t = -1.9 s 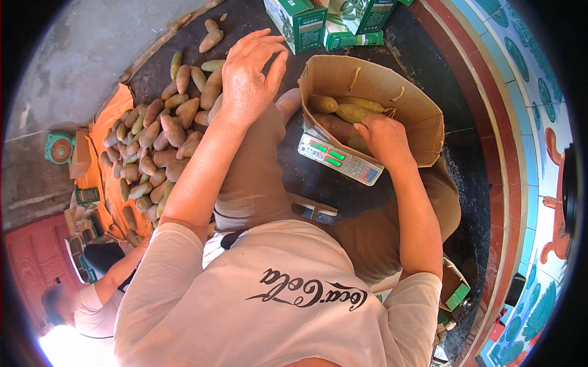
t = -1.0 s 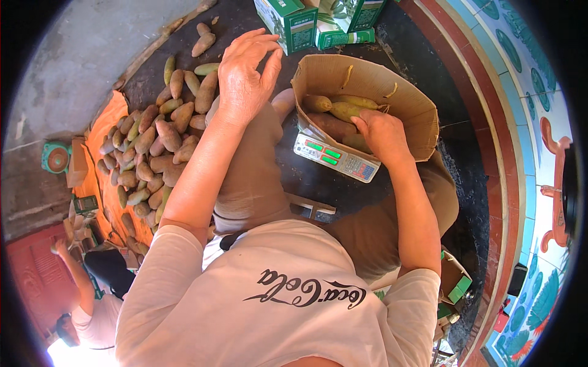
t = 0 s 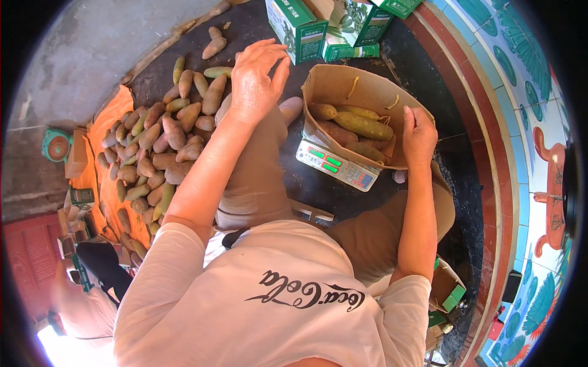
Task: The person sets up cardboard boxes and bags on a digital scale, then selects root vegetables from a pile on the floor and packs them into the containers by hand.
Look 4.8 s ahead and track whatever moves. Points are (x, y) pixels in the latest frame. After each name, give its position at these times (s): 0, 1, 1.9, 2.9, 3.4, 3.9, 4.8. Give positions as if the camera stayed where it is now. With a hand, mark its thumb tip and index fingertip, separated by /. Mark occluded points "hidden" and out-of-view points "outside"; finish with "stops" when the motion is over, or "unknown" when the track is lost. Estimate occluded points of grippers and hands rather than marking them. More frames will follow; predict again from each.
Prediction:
small empty green and white carton: (447, 286) (433, 280) (440, 264) (455, 231) stops
left hand: (288, 59)/(286, 56) (292, 62)/(291, 58) (288, 63)/(289, 57) (293, 65)/(294, 60) (296, 63)/(298, 60) (302, 63)/(302, 58) (316, 74)/(317, 69)
right hand: (408, 110)/(411, 116) (443, 250)/(452, 252) (443, 244)/(444, 251) (432, 241)/(445, 238) (424, 318)/(435, 325) (417, 319)/(415, 321) (444, 188)/(453, 183)

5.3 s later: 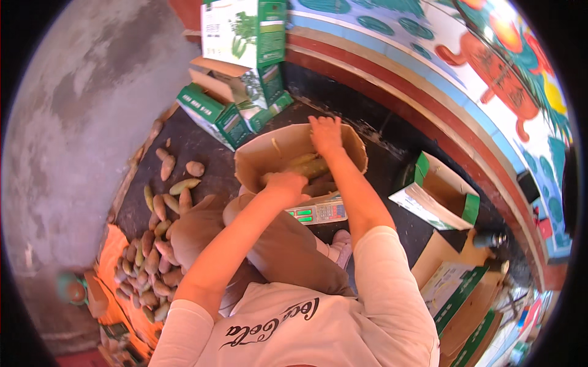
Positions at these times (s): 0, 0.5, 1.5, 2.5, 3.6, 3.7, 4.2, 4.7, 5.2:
open cardboard box filled with root vegetables: (300, 161) (305, 171) (411, 273) (408, 273) (408, 273) (408, 273) (408, 273) (408, 273) (415, 265)
green and white radish carton with large lid flap: (459, 295) (459, 295) (459, 295) (466, 302) (315, 111) (305, 116) (290, 147) (297, 141) (297, 141)
left hand: (304, 199)/(300, 189) (293, 206)/(294, 206) (382, 226)/(389, 220) (228, 165)/(231, 159) (212, 182)/(213, 179) (212, 184)/(213, 181) (227, 188)/(217, 167) (251, 187)/(238, 157) (239, 187)/(230, 156)
right hand: (313, 134)/(314, 118) (322, 144)/(321, 142) (439, 276)/(441, 280) (469, 296)/(472, 297) (374, 109)/(373, 103) (352, 112)/(350, 107) (316, 166)/(310, 160) (390, 180)/(392, 168) (392, 238)/(393, 236)

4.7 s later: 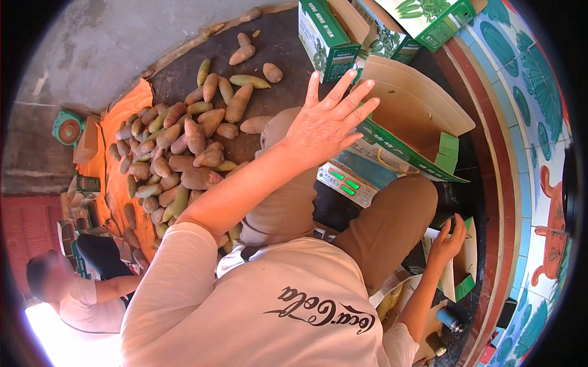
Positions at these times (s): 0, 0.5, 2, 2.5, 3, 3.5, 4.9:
open cardboard box filled with root vegetables: (393, 298) (404, 297) (397, 328) (402, 331) (402, 331) hidden hidden
green and white radish carton with large lid flap: (407, 124) (407, 124) (407, 124) (407, 124) (407, 124) (414, 124) (406, 136)
left hand: (359, 137)/(377, 104) (347, 128)/(368, 96) (349, 110)/(359, 88) (370, 119)/(379, 98) unknown
right hand: (449, 221)/(457, 214) (398, 259)/(399, 258) (411, 323)/(416, 325) (425, 283)/(428, 283) (482, 217)/(484, 212) (411, 165)/(415, 153) (415, 175)/(412, 167)

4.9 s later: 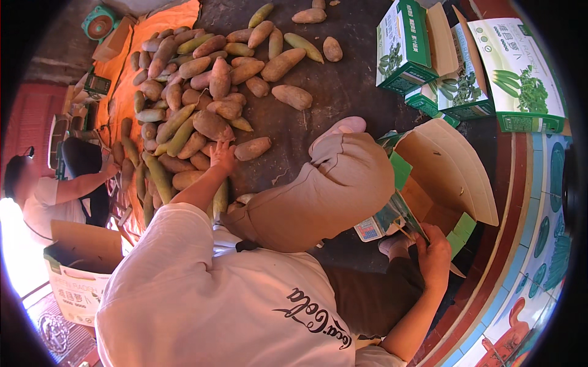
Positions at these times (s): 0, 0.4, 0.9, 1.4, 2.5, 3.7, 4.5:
long green radish: (221, 198) (221, 198) (221, 198) (221, 198) (230, 191) (392, 89) (427, 212)
left hand: (237, 162)/(236, 147) (245, 169)/(242, 155) (243, 175)/(239, 164) (229, 194)/(224, 182) (240, 196)/(225, 180) (374, 99)/(384, 48) (407, 198)/(423, 192)
right hand: (421, 237)/(423, 228) (420, 236)/(424, 227) (420, 237)/(425, 228) (422, 238)/(426, 228) (423, 236)/(431, 224) (408, 220)/(412, 220) (406, 217)/(410, 215)

